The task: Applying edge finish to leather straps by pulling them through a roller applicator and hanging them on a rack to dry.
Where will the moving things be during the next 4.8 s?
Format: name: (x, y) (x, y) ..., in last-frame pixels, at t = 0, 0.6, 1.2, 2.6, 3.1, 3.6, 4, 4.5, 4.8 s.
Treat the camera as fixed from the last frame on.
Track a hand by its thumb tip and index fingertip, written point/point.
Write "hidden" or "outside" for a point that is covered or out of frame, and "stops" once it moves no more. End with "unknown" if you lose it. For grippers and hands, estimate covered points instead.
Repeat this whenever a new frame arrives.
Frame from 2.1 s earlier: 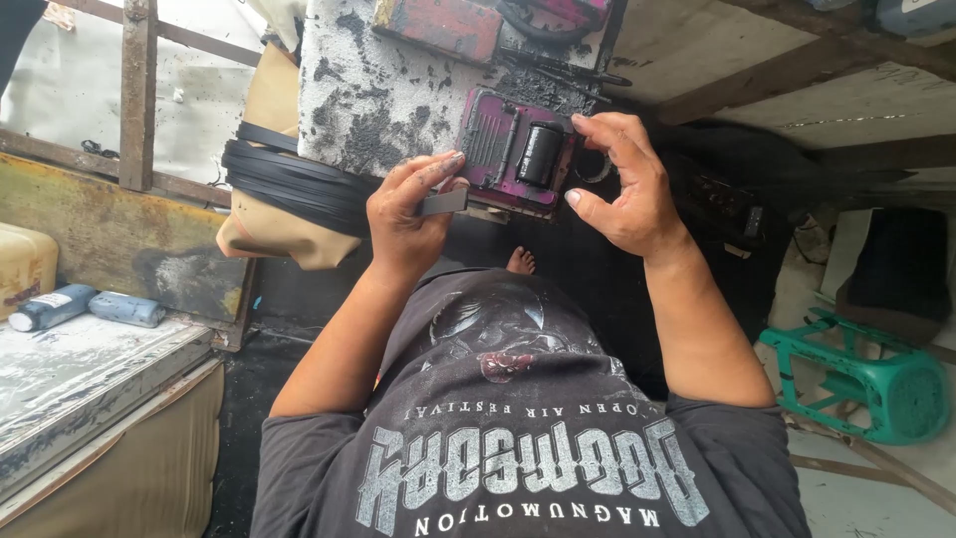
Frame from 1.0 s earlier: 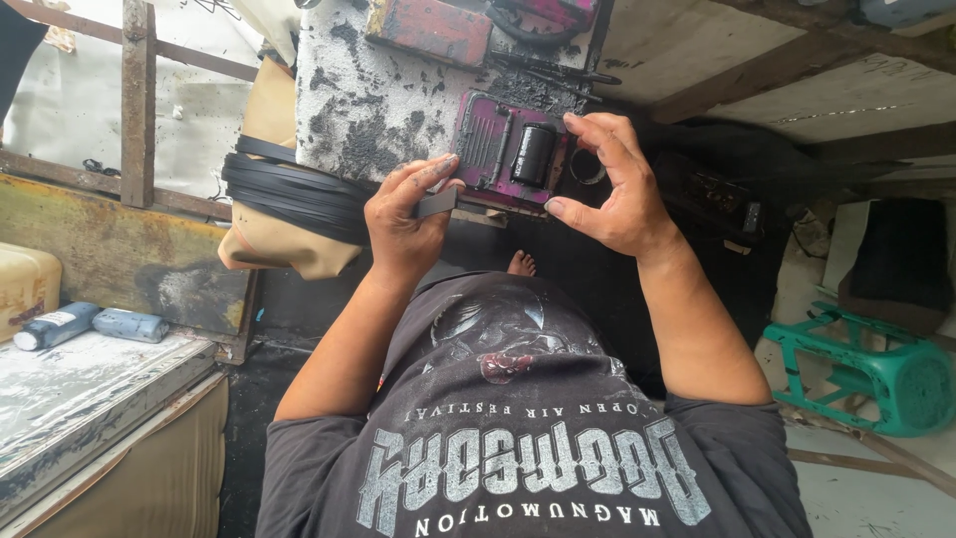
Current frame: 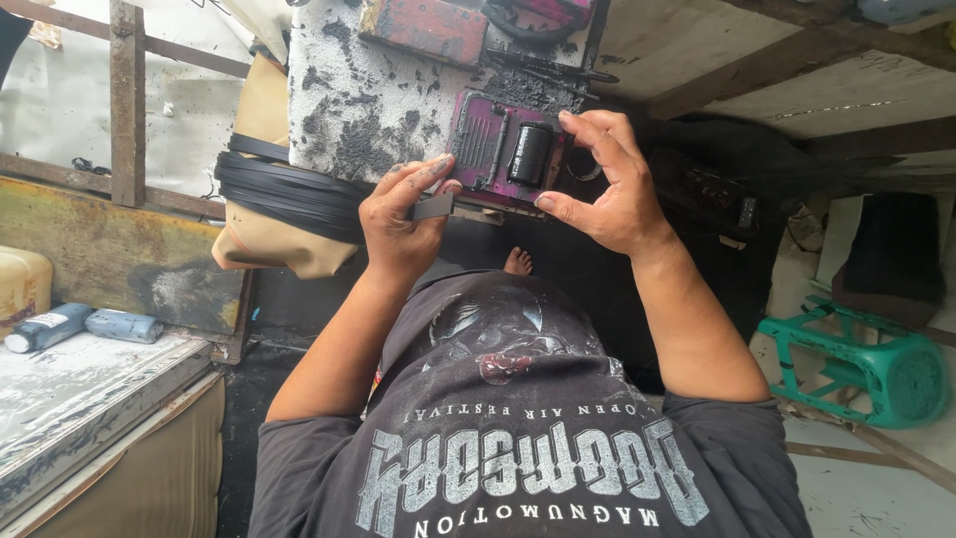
black leather strap: (432, 206) (422, 215) (520, 278) (490, 278) (442, 279) (471, 271) (495, 277) (456, 236) (422, 130)
left hand: (457, 183)/(453, 162) (454, 196)/(434, 161) (481, 242)/(485, 234) (335, 166)/(310, 99) (389, 251)/(384, 221) (455, 285)/(455, 275) (472, 287)/(473, 279) (344, 242)/(342, 228) (328, 151)/(312, 148)
right hand: (541, 200)/(565, 121) (665, 174)/(619, 109) (589, 273)/(579, 256) (533, 283)/(529, 275) (504, 287)/(498, 252) (531, 295)/(534, 244) (531, 302)/(538, 249) (609, 233)/(602, 234) (582, 176)/(572, 156)

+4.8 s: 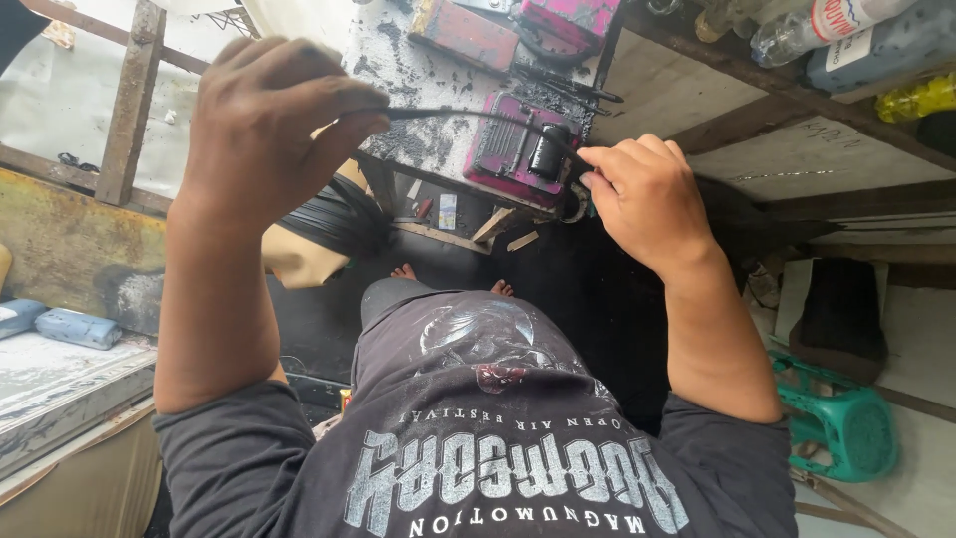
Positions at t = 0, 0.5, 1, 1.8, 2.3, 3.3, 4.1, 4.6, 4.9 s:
black leather strap: (463, 114) (496, 81) (481, 88) (421, 80) (442, 104) (530, 138) (599, 163) (607, 185) (576, 175)
left hand: (391, 109)/(377, 105) (438, 84)/(421, 79) (417, 70)/(401, 67) (324, 25)/(311, 47) (353, 53)/(336, 88) (460, 89)/(443, 114) (547, 139)/(543, 147) (580, 171)/(582, 171) (549, 158)/(560, 152)
right hand: (590, 178)/(582, 159) (555, 139)/(568, 130) (555, 140)/(567, 135) (547, 129)/(545, 131) (565, 138)/(563, 145) (661, 175)/(652, 181) (727, 213)/(722, 206) (672, 191)/(650, 181) (621, 180)/(606, 177)

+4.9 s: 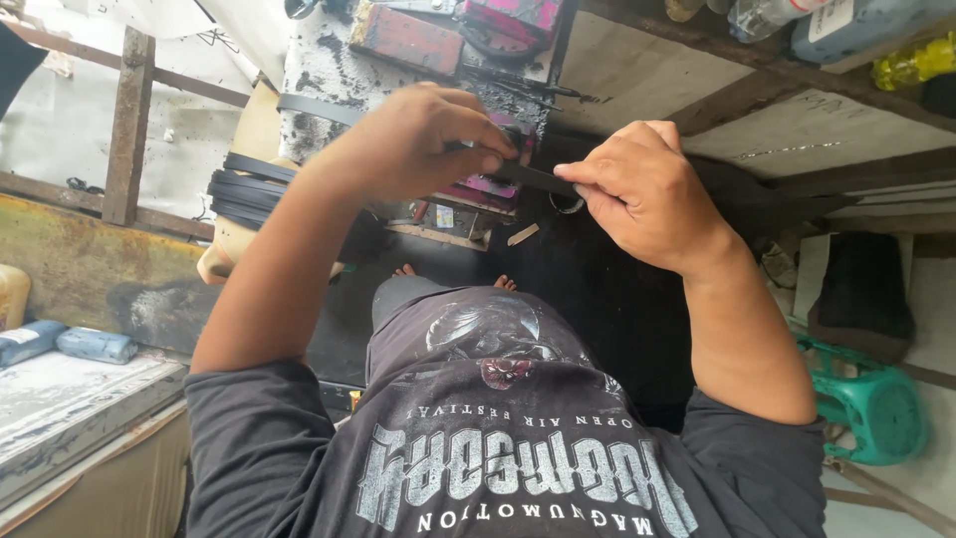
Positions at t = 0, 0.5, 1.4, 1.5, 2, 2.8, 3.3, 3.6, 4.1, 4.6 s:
black leather strap: (530, 176) (428, 122) (515, 149) (525, 152) (573, 170) (533, 159) (446, 129) (461, 136) (529, 152) (583, 171)
left hand: (499, 161)/(511, 155) (355, 97)/(353, 104) (451, 123)/(439, 137) (459, 130)/(456, 138) (505, 146)/(504, 147) (473, 141)/(488, 131) (364, 101)/(355, 114) (377, 100)/(364, 125) (453, 122)/(443, 136) (505, 147)/(500, 151)
right hand: (580, 178)/(562, 177) (556, 149)/(521, 146) (640, 174)/(601, 175) (654, 180)/(615, 179) (668, 194)/(655, 190) (612, 170)/(590, 158) (579, 148)/(544, 148) (585, 152)/(555, 153) (665, 181)/(621, 180) (681, 203)/(669, 199)

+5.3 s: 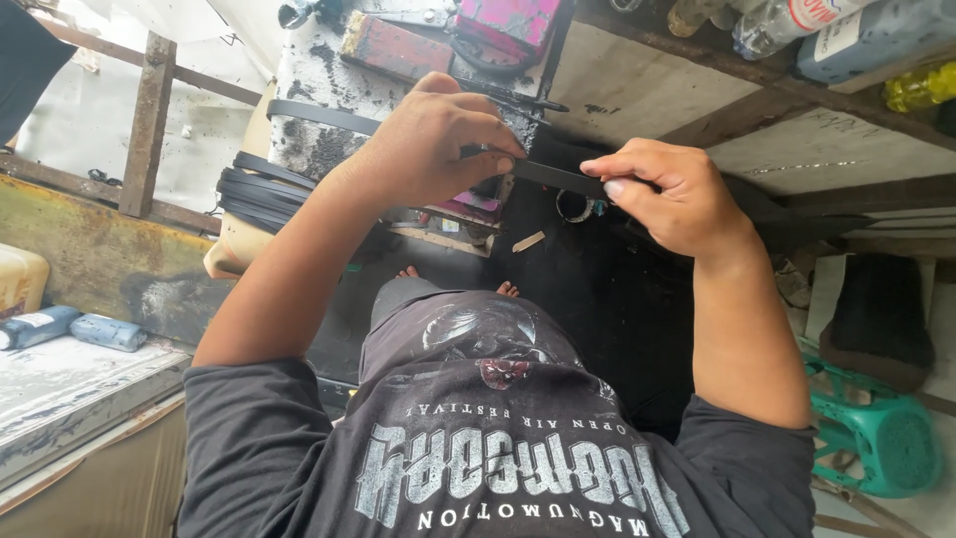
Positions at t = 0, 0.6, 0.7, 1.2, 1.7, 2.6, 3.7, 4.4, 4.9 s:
black leather strap: (553, 176) (442, 147) (448, 148) (508, 164) (567, 181) (525, 168) (513, 164) (577, 187) (556, 186)
left hand: (510, 162)/(518, 161) (364, 117)/(355, 131) (373, 117)/(359, 134) (431, 130)/(416, 146) (484, 152)/(483, 162) (469, 156)/(484, 134) (438, 130)/(427, 143) (497, 153)/(498, 151) (511, 164)/(514, 157)
right hand: (613, 182)/(592, 168) (563, 168)/(534, 165) (566, 168)/(537, 165) (637, 189)/(597, 188) (669, 216)/(650, 213) (599, 179)/(578, 169) (637, 192)/(593, 190) (661, 211)/(643, 200) (606, 198)/(587, 184)

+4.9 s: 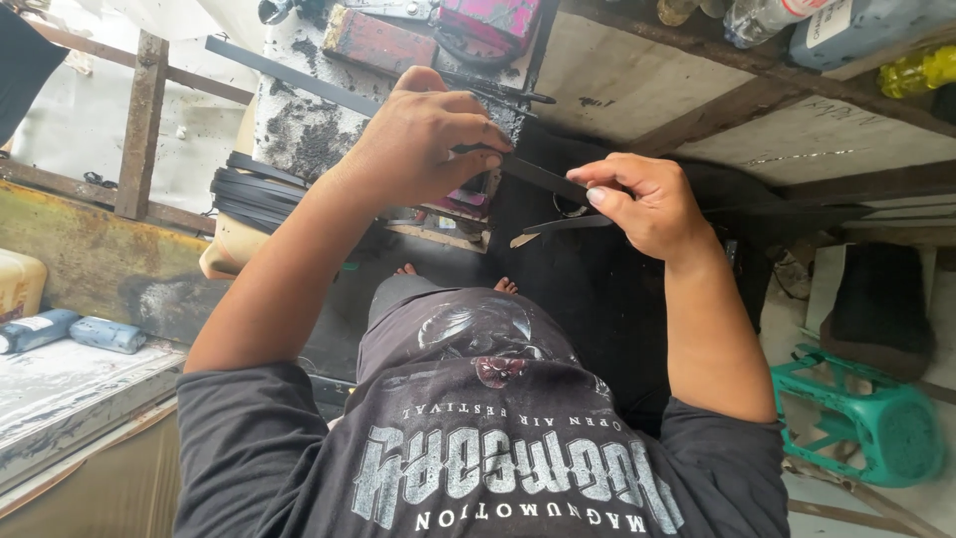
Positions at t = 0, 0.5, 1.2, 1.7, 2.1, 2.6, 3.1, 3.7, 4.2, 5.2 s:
black leather strap: (545, 179) (450, 144) (498, 160) (554, 174) (566, 188) (536, 164) (445, 141) (504, 160) (563, 183) (541, 152)
left hand: (499, 158)/(502, 151) (346, 102)/(345, 117) (416, 127)/(399, 141) (460, 142)/(457, 157) (475, 146)/(473, 155) (468, 140)/(476, 138) (338, 91)/(327, 129) (409, 121)/(397, 140) (459, 147)/(458, 158) (414, 118)/(409, 120)
right hand: (596, 190)/(576, 176) (565, 170)/(540, 168) (621, 183)/(583, 181) (651, 209)/(631, 205) (652, 203)/(624, 196) (602, 172)/(585, 164) (562, 167)/(541, 162) (627, 184)/(592, 184) (652, 220)/(642, 215) (653, 178)/(639, 170)

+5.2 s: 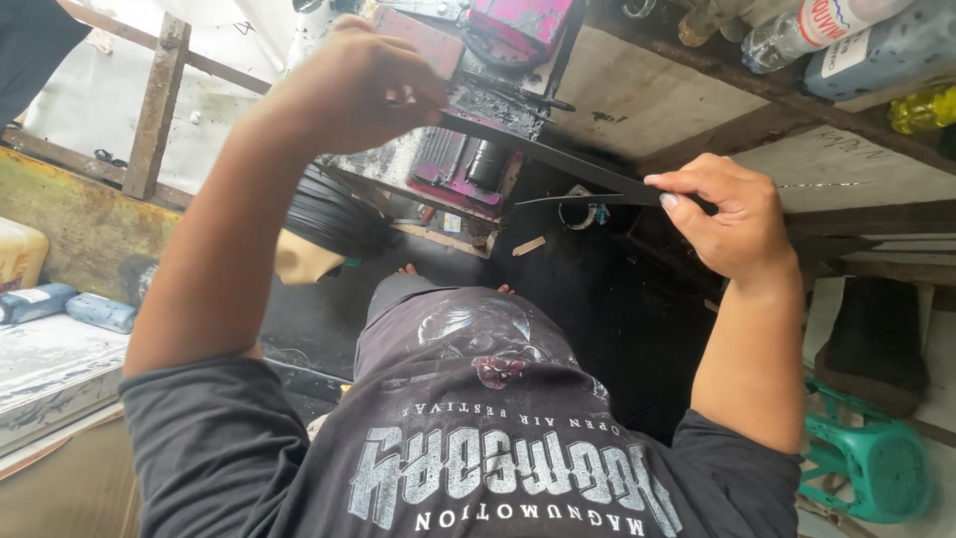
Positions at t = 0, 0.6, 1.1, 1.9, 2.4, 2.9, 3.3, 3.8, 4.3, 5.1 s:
black leather strap: (560, 158) (495, 145) (517, 154) (598, 195) (630, 209) (698, 264) (750, 266) (790, 283) (830, 269) (802, 363)
left hand: (438, 116)/(434, 118) (361, 83)/(351, 112) (396, 105)/(381, 123) (483, 144)/(468, 153) (516, 161)/(512, 163) (575, 203)/(572, 203) (627, 231)/(628, 231) (653, 268)/(664, 257) (675, 276)/(680, 264) (802, 349)/(809, 349)
right hand: (668, 192)/(655, 183) (621, 179)/(597, 176) (644, 192)/(615, 185) (716, 236)/(691, 233) (750, 259)/(727, 252) (806, 307)/(807, 302) (806, 339)/(816, 320) (792, 351)/(801, 332) (797, 320)/(796, 302) (831, 356)/(814, 339)

